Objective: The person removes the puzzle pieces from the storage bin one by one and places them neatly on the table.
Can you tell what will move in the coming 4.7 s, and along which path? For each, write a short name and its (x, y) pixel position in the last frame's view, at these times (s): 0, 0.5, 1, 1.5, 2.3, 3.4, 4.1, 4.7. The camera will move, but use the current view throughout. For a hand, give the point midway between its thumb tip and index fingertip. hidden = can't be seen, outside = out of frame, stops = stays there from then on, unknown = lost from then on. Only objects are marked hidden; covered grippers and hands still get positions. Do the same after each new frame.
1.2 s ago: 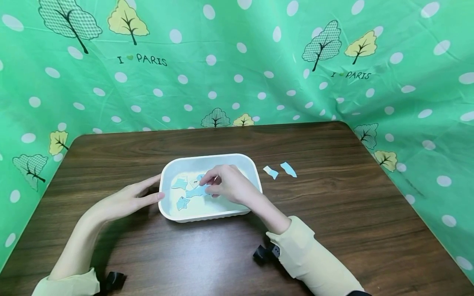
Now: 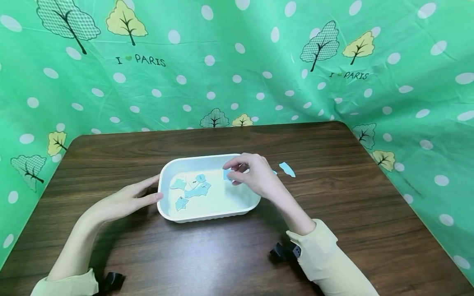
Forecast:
small square light blue puzzle piece: (228, 175) (249, 166) (263, 162) (272, 161) (291, 163) (305, 162) (305, 164) (303, 166)
right hand: (233, 173) (255, 164) (269, 160) (279, 160) (297, 160) (314, 160) stops

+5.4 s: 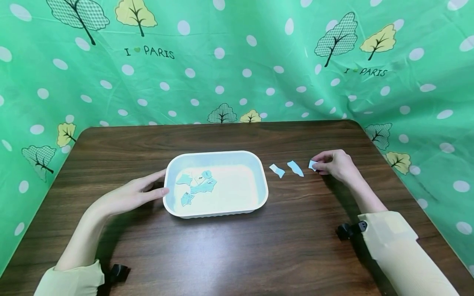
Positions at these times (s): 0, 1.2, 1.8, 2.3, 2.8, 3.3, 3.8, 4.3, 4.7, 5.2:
right hand: (321, 165) (321, 161) (317, 153) (309, 152) (296, 150) (286, 148) (278, 148) (266, 149) (255, 150) (240, 153)

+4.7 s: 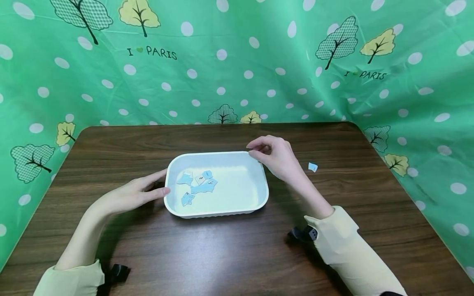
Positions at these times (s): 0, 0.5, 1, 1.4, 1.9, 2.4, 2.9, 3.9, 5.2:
right hand: (257, 151) (241, 154) (230, 157) (222, 161) (213, 166) (210, 170) (209, 175) (212, 188) (213, 193)

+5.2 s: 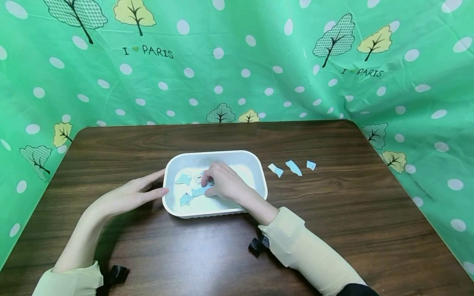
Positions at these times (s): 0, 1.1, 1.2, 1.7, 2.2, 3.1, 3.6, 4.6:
long jagged light blue puzzle piece: (203, 191) (204, 192) (204, 192) (205, 192) (205, 188) (220, 174) (236, 166) (261, 159)
right hand: (211, 192) (212, 194) (212, 194) (211, 194) (210, 190) (225, 176) (239, 168) (265, 160)

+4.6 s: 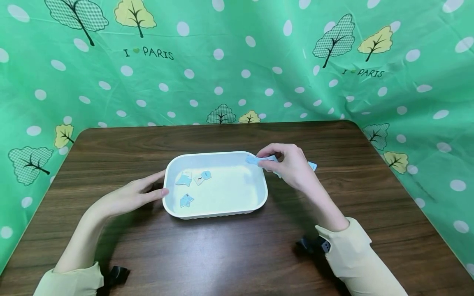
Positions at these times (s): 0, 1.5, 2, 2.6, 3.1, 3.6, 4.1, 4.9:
long jagged light blue puzzle piece: (261, 160) (281, 167) (278, 176) (279, 180) (279, 184) (279, 187) stops
right hand: (265, 161) (286, 170) (286, 178) (286, 182) (285, 186) stops

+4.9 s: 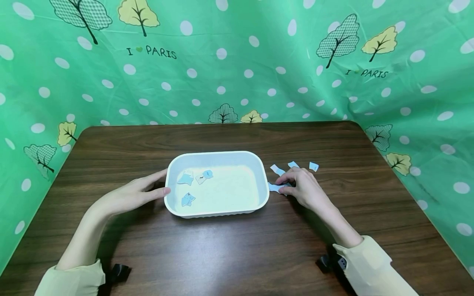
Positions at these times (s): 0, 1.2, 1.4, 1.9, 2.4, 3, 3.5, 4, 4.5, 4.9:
right hand: (286, 189) (280, 169) (276, 167) (255, 166) (234, 170) (208, 177) (192, 186) (189, 191) (189, 197) (191, 198)

